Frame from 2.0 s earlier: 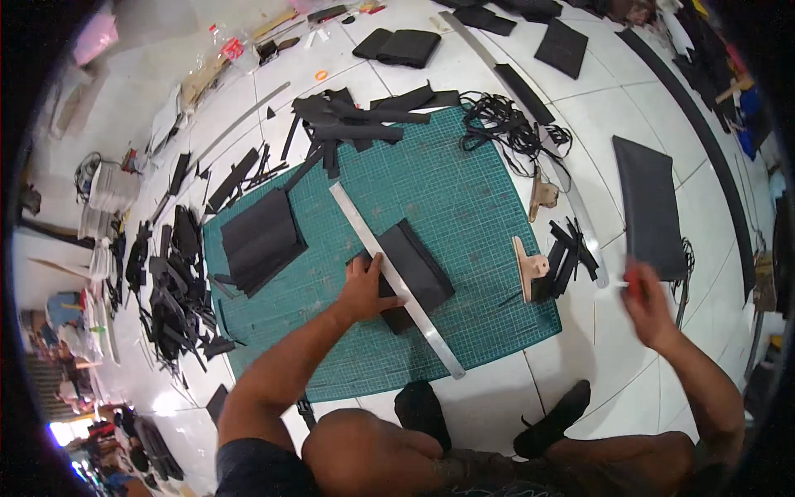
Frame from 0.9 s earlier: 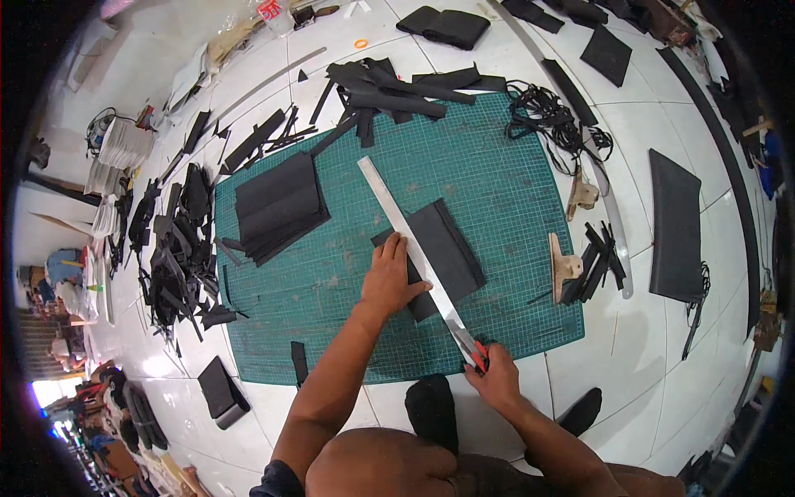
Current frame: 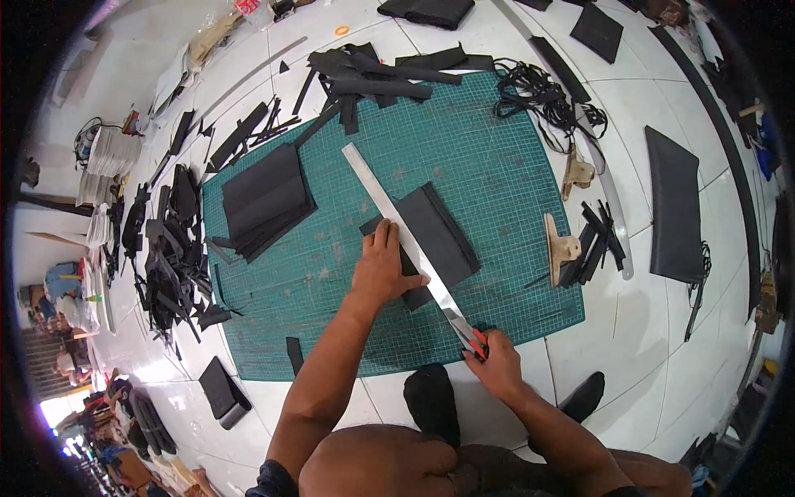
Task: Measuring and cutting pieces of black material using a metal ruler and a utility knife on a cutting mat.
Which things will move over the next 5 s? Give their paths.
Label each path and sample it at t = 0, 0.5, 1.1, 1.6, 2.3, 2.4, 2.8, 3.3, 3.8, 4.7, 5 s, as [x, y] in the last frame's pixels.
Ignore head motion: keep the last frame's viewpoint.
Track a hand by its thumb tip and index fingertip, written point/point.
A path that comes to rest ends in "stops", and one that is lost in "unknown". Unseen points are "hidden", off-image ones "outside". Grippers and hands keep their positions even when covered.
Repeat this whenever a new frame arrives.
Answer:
red utility knife: [472, 339] [478, 322] [413, 229] [417, 240] [456, 282] [434, 243] [409, 219] [482, 326] [420, 218] [480, 323] [476, 276]
right hand: [467, 353]/[483, 338] [471, 342]/[485, 324] [421, 263]/[428, 240] [428, 263]/[432, 251] [466, 319]/[473, 296] [443, 277]/[450, 257] [417, 240]/[426, 229] [491, 356]/[498, 334] [429, 249]/[437, 234] [487, 352]/[495, 333] [468, 311]/[485, 297]

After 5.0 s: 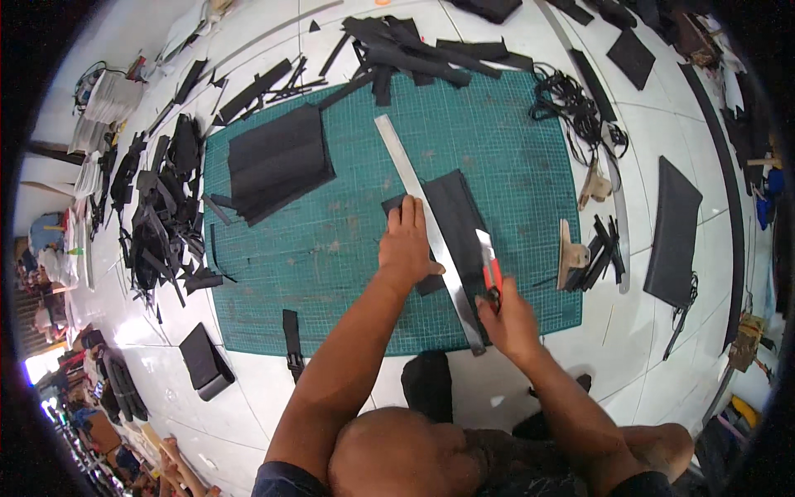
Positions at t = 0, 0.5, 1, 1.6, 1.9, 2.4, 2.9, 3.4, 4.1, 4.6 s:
red utility knife: [491, 268] [488, 260] [500, 231] [509, 230] [511, 228] [445, 208] [435, 207] [483, 312] [433, 211] [470, 293]
black material offcut stack: [461, 231] [447, 229] [451, 221] [452, 221] [452, 220] [466, 198] stops
right hand: [480, 302]/[497, 291] [485, 291]/[496, 275] [484, 257]/[504, 254] [486, 252]/[505, 250] [487, 252]/[504, 250] [450, 240]/[461, 225] [440, 235]/[449, 218] [488, 342]/[498, 327] [436, 243]/[446, 228] [475, 324]/[485, 308]

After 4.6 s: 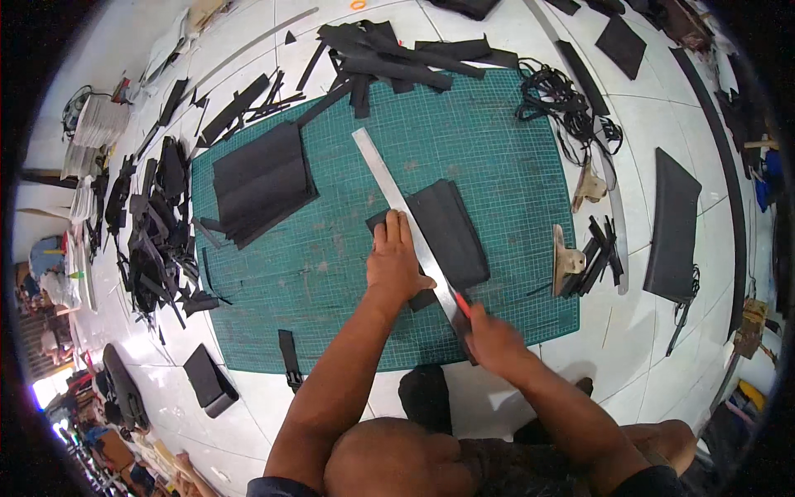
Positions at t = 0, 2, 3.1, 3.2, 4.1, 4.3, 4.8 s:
red utility knife: [462, 304] [468, 285] [534, 268] [532, 285] stops
metal ruler: [421, 246] [424, 249] [474, 212] stops
narrow black rectangular material piece: [401, 261] [409, 252] [429, 259] [442, 275] [618, 342] stops
left hand: [430, 283]/[399, 212] [410, 248]/[377, 232] [423, 261]/[425, 248] [432, 272]/[437, 260] [248, 210]/[241, 234] [238, 204]/[240, 225] [238, 204]/[240, 209]
right hand: [469, 335]/[479, 318] [454, 321]/[481, 299] [505, 292]/[527, 269] [478, 295]/[492, 272] [623, 343]/[618, 338] [624, 334]/[619, 338] [660, 322]/[664, 319]

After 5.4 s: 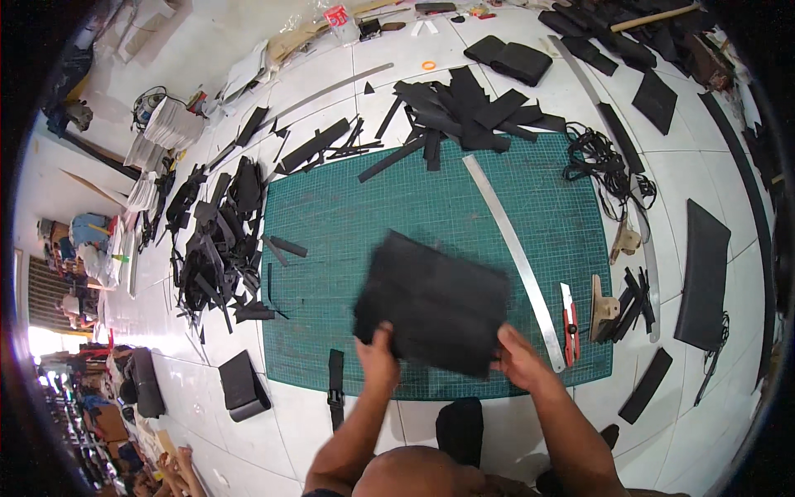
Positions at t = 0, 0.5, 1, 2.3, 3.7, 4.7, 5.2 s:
stack of large black sheets: [435, 304] [465, 344] [456, 311] [479, 303] [477, 279] [481, 303] [476, 304]
left hand: [388, 326]/[374, 316] [408, 335]/[409, 342] [432, 332]/[420, 318] [439, 318]/[426, 311] [450, 301]/[437, 296] [448, 303]/[438, 298] [444, 308]/[436, 296]
right hand: [494, 334]/[488, 321] [498, 343]/[505, 327] [514, 331]/[530, 308] [496, 328]/[506, 318] [502, 315]/[514, 301] [511, 313]/[514, 294] [503, 314]/[521, 294]

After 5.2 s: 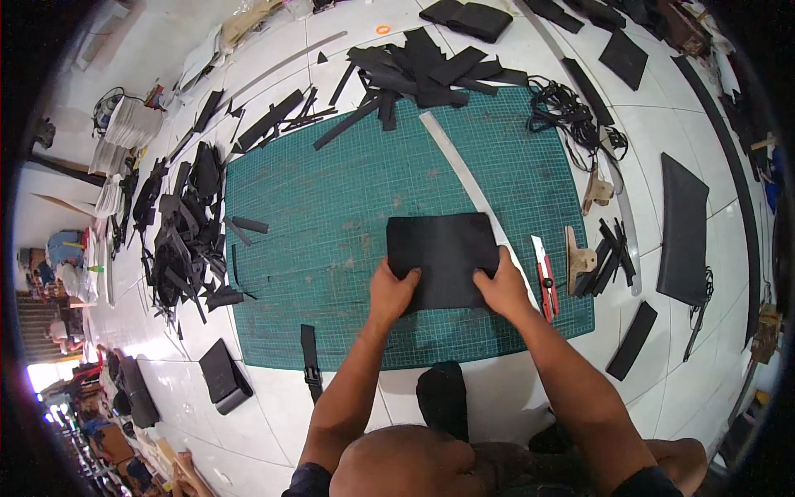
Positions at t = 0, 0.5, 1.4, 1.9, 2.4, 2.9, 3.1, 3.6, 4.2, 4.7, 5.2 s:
stack of large black sheets: [442, 261] [443, 258] [442, 249] [443, 247] [451, 247] [437, 244] [455, 241] [444, 259] stops
left hand: [413, 270]/[403, 259] [416, 280]/[408, 270] [416, 274]/[407, 263] [423, 281]/[414, 268] [425, 278]/[417, 270] [416, 279]/[407, 267] [397, 260]/[394, 244] [403, 242]/[403, 225] [407, 245]/[403, 220] [418, 240]/[409, 206] [395, 255]/[390, 256]
right hand: [475, 272]/[492, 250] [463, 295]/[479, 277] [473, 277]/[482, 265] [464, 284]/[476, 266] [466, 284]/[476, 266] [463, 282]/[471, 267] [458, 282]/[471, 272] [444, 302]/[458, 291] [448, 310]/[458, 307] [439, 324]/[437, 303] [440, 325]/[440, 303]

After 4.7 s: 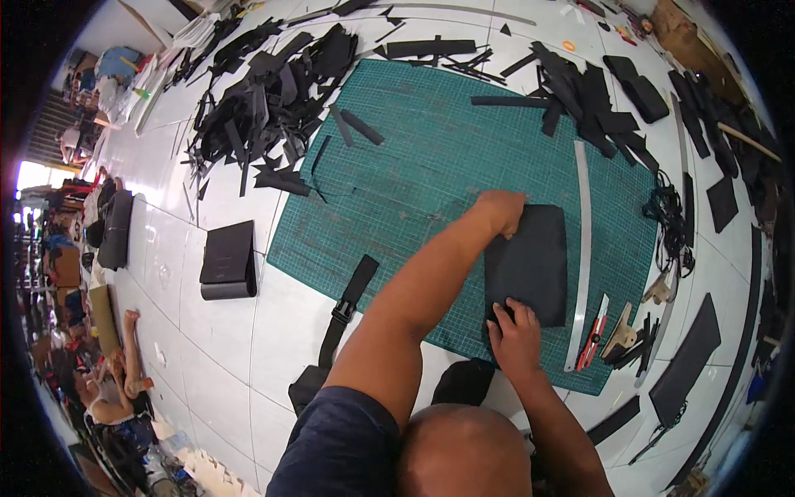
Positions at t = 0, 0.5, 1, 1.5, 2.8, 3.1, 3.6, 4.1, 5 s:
stack of large black sheets: [527, 265] [528, 263] [524, 263] [521, 263] [526, 263] [527, 263] [525, 263] [523, 264] [503, 259]
left hand: [509, 238]/[513, 204] [485, 240]/[477, 238] [489, 242]/[477, 239] [486, 242]/[474, 234] [490, 241]/[478, 234] [492, 241]/[481, 236] [491, 242]/[479, 235] [490, 260]/[486, 233] [458, 290]/[467, 224]
right hand: [491, 322]/[499, 303] [487, 324]/[498, 304] [484, 322]/[496, 304] [481, 320]/[494, 307] [488, 319]/[501, 308] [487, 319]/[498, 308] [483, 331]/[495, 311] [483, 335]/[493, 310] [516, 334]/[536, 312]

